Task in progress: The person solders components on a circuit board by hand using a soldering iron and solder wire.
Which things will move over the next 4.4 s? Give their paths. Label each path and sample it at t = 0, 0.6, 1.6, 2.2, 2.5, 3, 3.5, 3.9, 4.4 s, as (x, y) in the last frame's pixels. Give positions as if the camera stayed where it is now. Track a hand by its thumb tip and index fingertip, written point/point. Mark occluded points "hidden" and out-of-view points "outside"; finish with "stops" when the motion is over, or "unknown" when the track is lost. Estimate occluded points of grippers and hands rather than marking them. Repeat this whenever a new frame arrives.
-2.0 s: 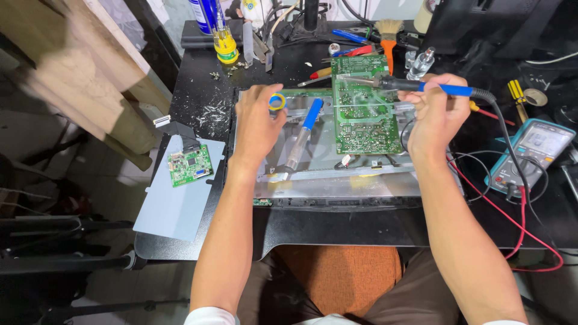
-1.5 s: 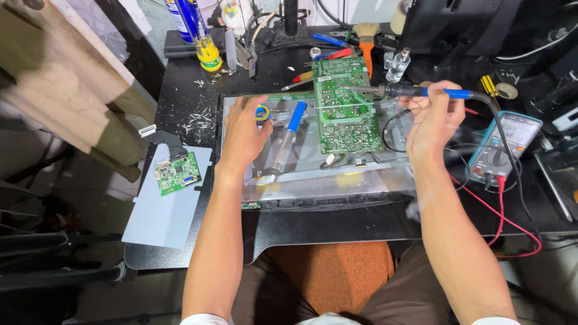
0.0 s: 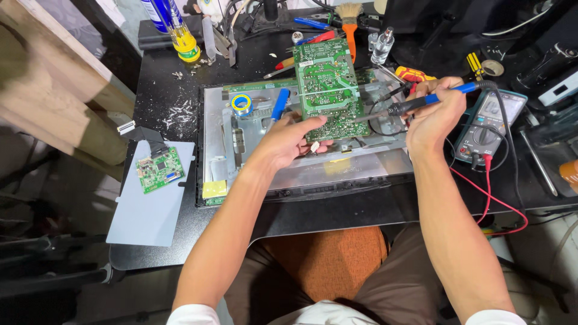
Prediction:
blue-handled soldering iron: (421, 102) (419, 103) (412, 104) (409, 104) (409, 102) (407, 102) stops
left hand: (321, 118)/(317, 118) (328, 129)/(326, 120) stops
right hand: (444, 87)/(442, 86) (441, 90)/(441, 89) (429, 90)/(428, 89) (424, 90)/(424, 88) (426, 88)/(426, 84) (423, 83)/(420, 85) (424, 79)/(419, 86) (419, 81)/(419, 83) (419, 79)/(415, 85)

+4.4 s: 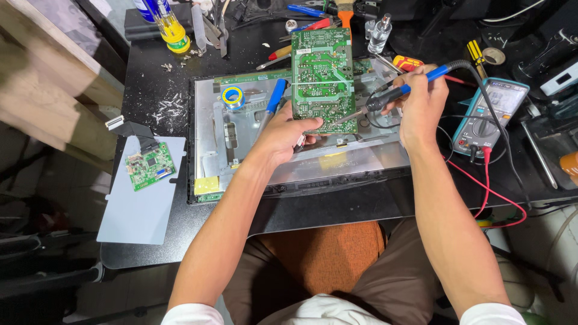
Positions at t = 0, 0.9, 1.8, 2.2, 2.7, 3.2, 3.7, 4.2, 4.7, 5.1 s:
yellow and blue solder wire spool: (233, 97) (233, 97) (231, 96) (227, 93) (290, 121) (291, 125) (290, 125) (288, 113) (295, 116) (296, 124)
left hand: (320, 121)/(317, 107) (323, 118)/(310, 107) (245, 107)/(233, 80) (241, 98)/(233, 77) (300, 126)/(300, 119) (304, 129)/(302, 118) (301, 128)/(299, 120) (302, 112)/(296, 101) (304, 118)/(304, 110) (308, 128)/(309, 119)
right hand: (416, 68)/(413, 75) (423, 70)/(419, 70) (423, 71)/(420, 70) (416, 74)/(417, 71) (413, 72)/(411, 76) (409, 75)/(409, 76) stops

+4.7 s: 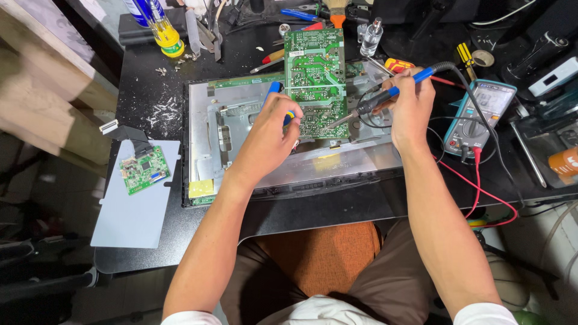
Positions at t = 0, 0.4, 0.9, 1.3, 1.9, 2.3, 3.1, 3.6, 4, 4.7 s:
blue-handled soldering iron: (387, 95) (388, 94) (388, 94) (388, 95) (387, 94) (387, 95) (387, 92) (391, 69) (376, 53) (369, 66)
yellow and blue solder wire spool: (289, 117) (290, 125) (292, 126) (294, 126) (293, 126) (293, 126) (275, 111) (259, 103) (267, 107) (263, 89)
left hand: (298, 119)/(298, 111) (302, 129)/(303, 120) (304, 130)/(304, 119) (304, 133)/(304, 122) (305, 134)/(304, 121) (304, 133)/(305, 121) (290, 114)/(287, 100) (274, 103)/(263, 91) (280, 105)/(277, 96) (277, 88)/(279, 83)
right hand: (400, 76)/(402, 75) (401, 76)/(401, 76) (399, 76)/(400, 75) (400, 76)/(401, 76) (400, 76)/(400, 76) (400, 76)/(400, 76) (406, 73)/(406, 72) (408, 62)/(412, 64) (385, 43)/(396, 39) (376, 56)/(389, 48)

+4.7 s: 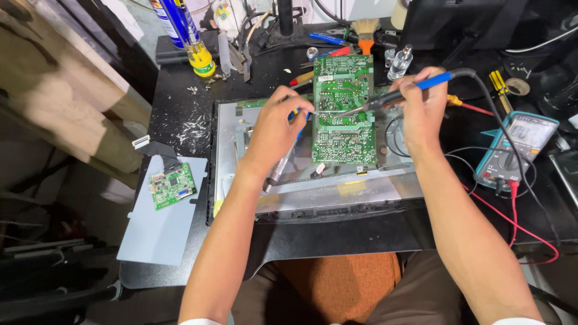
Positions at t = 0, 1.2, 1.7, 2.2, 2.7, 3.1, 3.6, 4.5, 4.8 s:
blue-handled soldering iron: (399, 94) (396, 95) (396, 95) (396, 96) (398, 95) (397, 95) (405, 71) (374, 61) (371, 62)
right hand: (407, 85)/(420, 77) (405, 88)/(418, 77) (403, 87)/(417, 77) (403, 87)/(418, 77) (405, 87)/(419, 78) (404, 87)/(419, 77) (417, 71)/(450, 57) (385, 55)/(408, 18) (383, 54)/(405, 19)

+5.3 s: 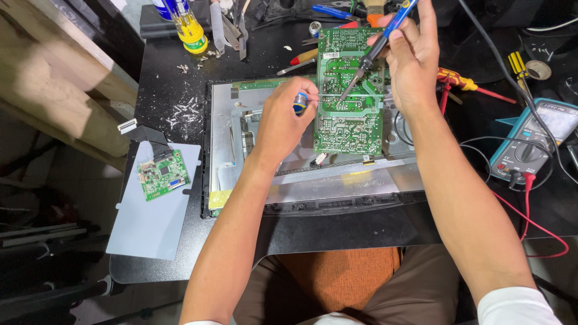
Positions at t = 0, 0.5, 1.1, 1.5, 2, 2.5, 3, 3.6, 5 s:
left hand: (315, 104)/(311, 92) (317, 106)/(314, 93) (319, 108)/(317, 100) (319, 108)/(317, 100) (314, 105)/(313, 91) (315, 106)/(314, 92) (315, 107)/(314, 93) (314, 107)/(312, 94) (304, 97)/(300, 90)
right hand: (395, 32)/outside (395, 32)/outside (393, 31)/outside (390, 32)/outside (396, 30)/(419, 0) (393, 34)/(416, 3) (392, 34)/(417, 3) (394, 34)/(418, 3) (397, 38)/(427, 5)

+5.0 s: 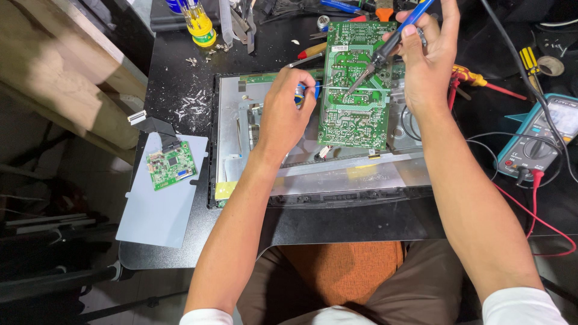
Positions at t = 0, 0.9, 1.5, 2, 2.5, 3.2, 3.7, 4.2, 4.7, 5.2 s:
blue-handled soldering iron: (392, 41) (391, 43) (394, 42) (419, 34) (439, 29) (435, 34) (428, 32) (418, 39) (434, 34) (447, 24)
yellow and blue solder wire spool: (299, 92) (299, 93) (298, 94) (276, 84) (278, 82) (270, 88) (274, 94) (282, 107) (276, 111) (276, 111)
large green circuit board: (357, 85) (357, 85) (357, 85) (357, 85) (357, 85) (357, 85) (357, 85) (357, 82) (362, 77) (361, 69)
left hand: (312, 90)/(308, 83) (313, 91)/(309, 84) (312, 92)/(309, 85) (289, 79)/(288, 73) (291, 78)/(292, 72) (283, 89)/(274, 81) (278, 103)/(278, 86) (290, 117)/(285, 96) (348, 114)/(331, 80) (385, 139)/(326, 67)
right hand: (408, 31)/outside (406, 31)/outside (411, 31)/outside (435, 21)/outside (462, 17)/(453, 28) (426, 35)/(425, 20) (402, 58)/(419, 29) (389, 64)/(410, 33) (394, 63)/(429, 28) (394, 56)/(438, 27)

